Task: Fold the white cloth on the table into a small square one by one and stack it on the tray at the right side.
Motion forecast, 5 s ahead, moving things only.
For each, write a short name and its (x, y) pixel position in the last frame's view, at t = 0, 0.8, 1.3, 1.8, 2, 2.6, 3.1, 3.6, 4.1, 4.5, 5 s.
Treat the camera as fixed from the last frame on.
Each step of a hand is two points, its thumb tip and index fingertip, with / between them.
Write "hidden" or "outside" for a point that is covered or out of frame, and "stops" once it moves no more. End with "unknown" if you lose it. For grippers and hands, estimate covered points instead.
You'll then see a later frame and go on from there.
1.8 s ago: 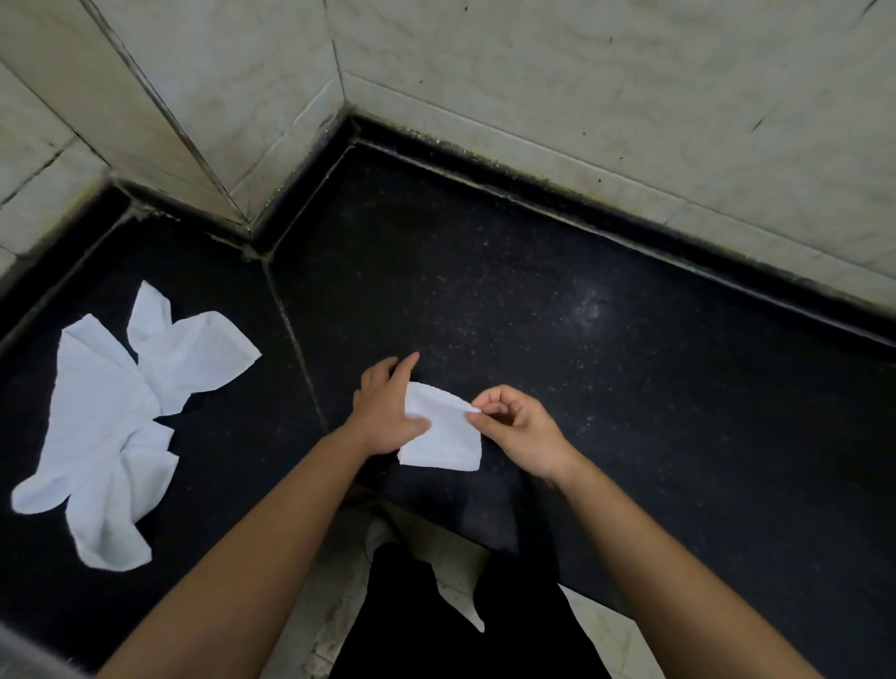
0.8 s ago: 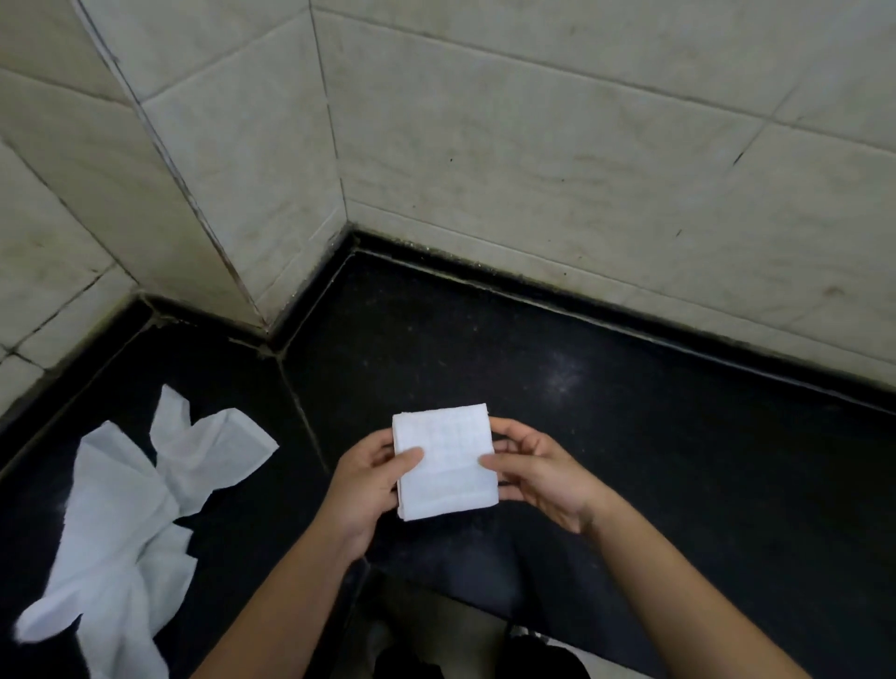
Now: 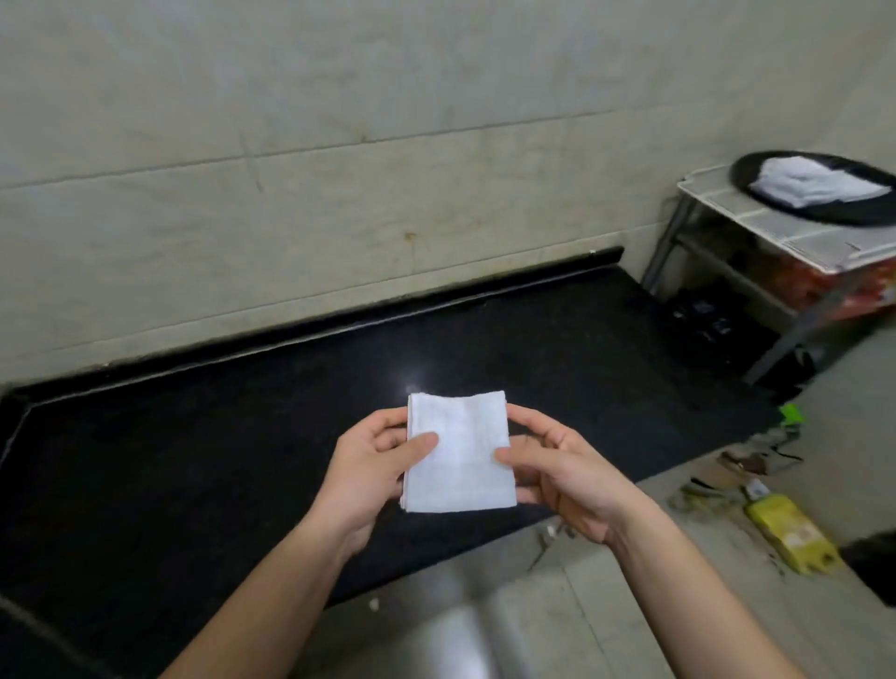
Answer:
white cloth: (459, 452) outside outside outside outside (878, 178) (887, 177) (887, 177) hidden hidden hidden
left hand: (434, 438)/(428, 418) (867, 381)/(853, 363) outside (894, 184)/(886, 170) outside/(895, 145) (855, 173)/(835, 157) (891, 142)/(866, 125) (816, 172)/(773, 152) (715, 302)/(651, 270) (572, 620)/(452, 640) outside
right hand: (498, 459)/(485, 419) outside outside outside outside (891, 177)/(870, 168) outside (834, 153)/(815, 125) (706, 252)/(671, 200) (571, 458)/(508, 393) (195, 572)/(115, 514)

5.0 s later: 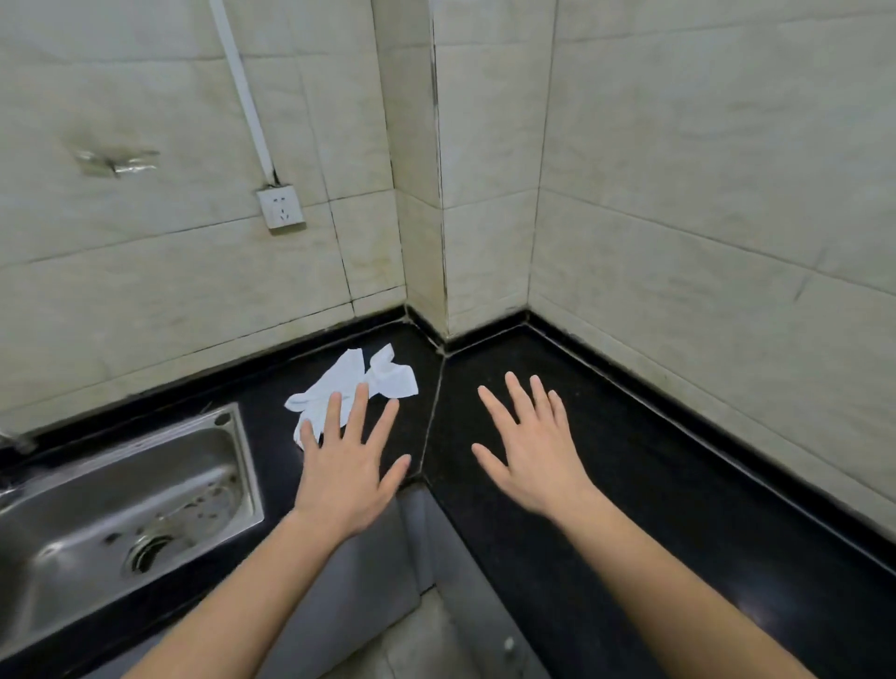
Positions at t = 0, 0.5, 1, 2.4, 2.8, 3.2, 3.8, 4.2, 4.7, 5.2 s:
white cloth: (389, 377) (389, 377) (389, 377) (455, 391) (469, 382) (458, 371) (445, 439) (448, 428) stops
left hand: (405, 457)/(387, 413) (396, 369)/(384, 331) (372, 388)/(372, 371) (421, 370)/(421, 363) (424, 347)/(434, 345) (408, 368)/(415, 363) (390, 464)/(391, 469) (402, 420)/(404, 422) (411, 393)/(410, 394) (416, 389)/(415, 383)
right hand: (477, 439)/(487, 381) (438, 358)/(446, 319) (415, 381)/(406, 355) (498, 353)/(497, 356) (519, 346)/(517, 349) (501, 370)/(501, 371) (486, 482)/(484, 482) (486, 430)/(486, 425) (491, 400)/(490, 399) (479, 402)/(486, 391)

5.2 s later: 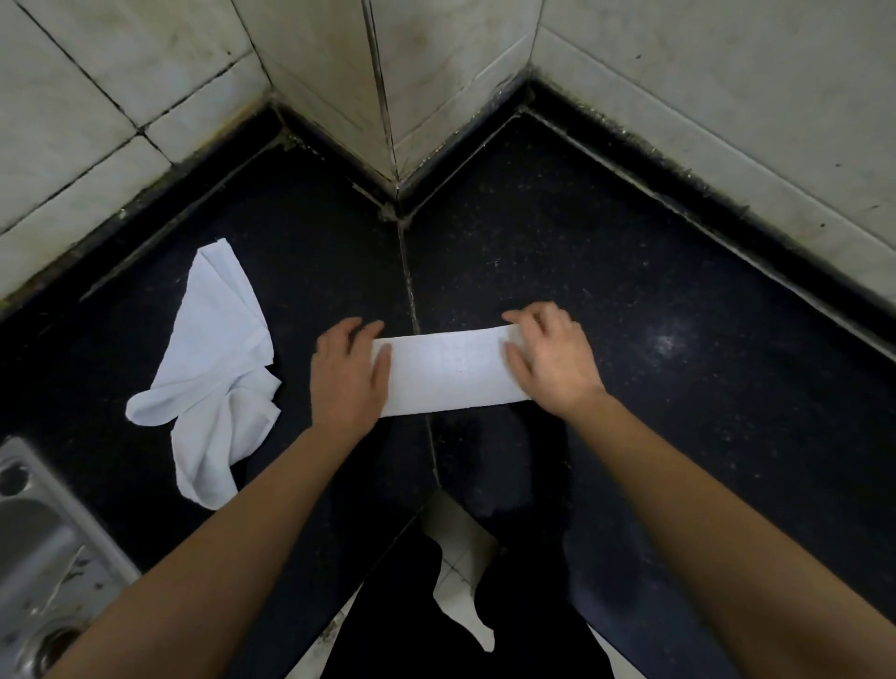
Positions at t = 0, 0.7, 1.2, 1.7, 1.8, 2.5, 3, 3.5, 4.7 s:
white cloth: (451, 370) (448, 369) (458, 366) (452, 369) (436, 371) (404, 375) (407, 373) (408, 374) (453, 349)
left hand: (385, 346)/(374, 324) (430, 389)/(416, 332) (460, 397)/(448, 338) (421, 354)/(389, 314) (369, 344)/(345, 335) (329, 343)/(348, 349) (384, 397)/(371, 340) (393, 397)/(375, 337) (411, 341)/(409, 345)
right hand: (509, 342)/(512, 313) (465, 384)/(482, 325) (520, 363)/(528, 358) (510, 355)/(504, 342) (491, 350)/(490, 328) (395, 388)/(398, 358) (421, 401)/(435, 332) (419, 407)/(432, 330) (480, 343)/(484, 340)

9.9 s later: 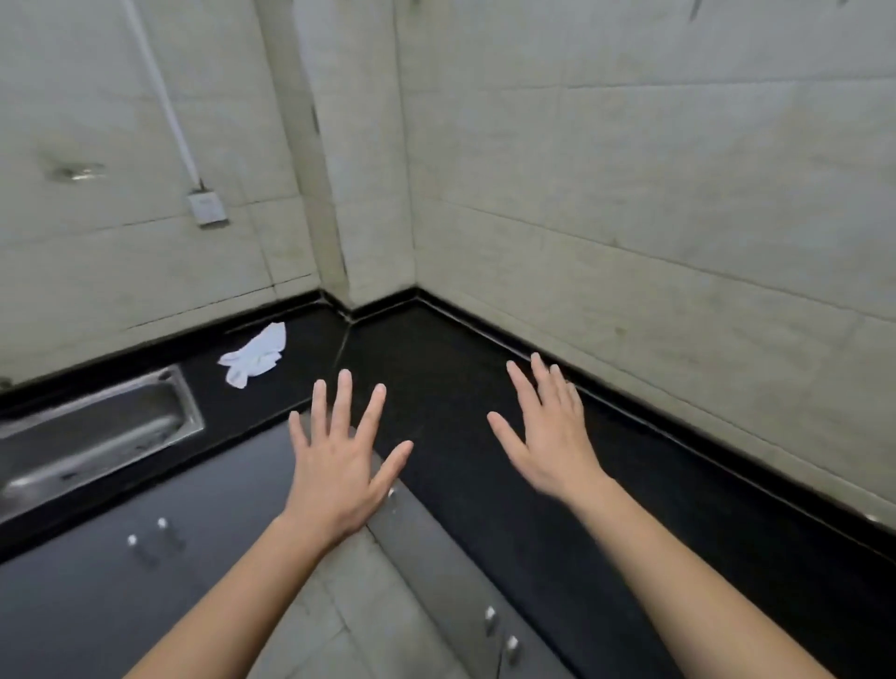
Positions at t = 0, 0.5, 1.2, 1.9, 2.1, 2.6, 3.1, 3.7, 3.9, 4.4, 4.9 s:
white cloth: (251, 368) (251, 368) (251, 368) (248, 381) (242, 388) (241, 395) (292, 351) (327, 309) (332, 304) (330, 386) (330, 370)
left hand: (405, 441)/(378, 388) (272, 414)/(247, 379) (236, 328)/(217, 317) (220, 408)/(225, 394) (212, 414)/(211, 404) (207, 377)/(202, 381) (265, 315)/(268, 326) (288, 280)/(291, 278) (291, 290)/(293, 285) (273, 412)/(285, 398) (291, 354)/(290, 352)
right hand: (495, 411)/(515, 359) (344, 383)/(352, 341) (291, 312)/(293, 285) (266, 375)/(256, 360) (272, 390)/(272, 381) (279, 382)/(278, 381) (312, 330)/(310, 332) (349, 281)/(349, 280) (353, 288)/(350, 285) (357, 399)/(355, 394) (354, 350)/(354, 345)

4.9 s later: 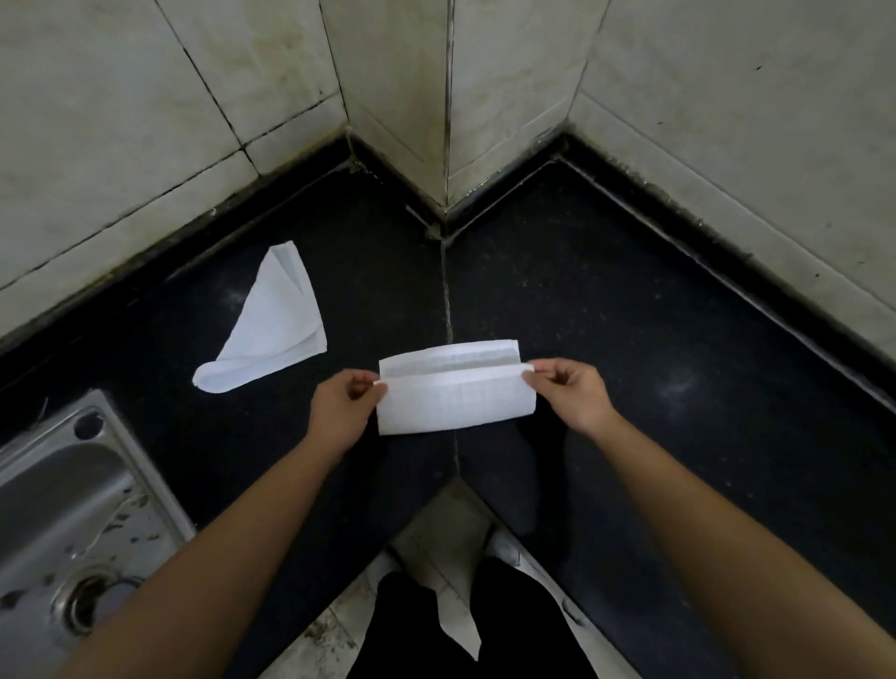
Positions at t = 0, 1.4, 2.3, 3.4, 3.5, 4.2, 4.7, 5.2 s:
white cloth: (455, 389) (448, 382) (455, 381) (450, 391) (458, 390) (465, 383) (489, 387) (495, 366)
left hand: (384, 387)/(379, 381) (427, 395)/(412, 356) (426, 396)/(409, 358) (457, 340)/(460, 302) (467, 339)/(470, 306) (458, 332)/(461, 326) (480, 349)/(475, 335) (488, 330)/(495, 299)
right hand: (524, 377)/(526, 370) (469, 385)/(479, 342) (521, 393)/(540, 383) (502, 355)/(501, 349) (509, 353)/(507, 345) (514, 346)/(511, 323) (532, 358)/(541, 341) (553, 337)/(555, 309)

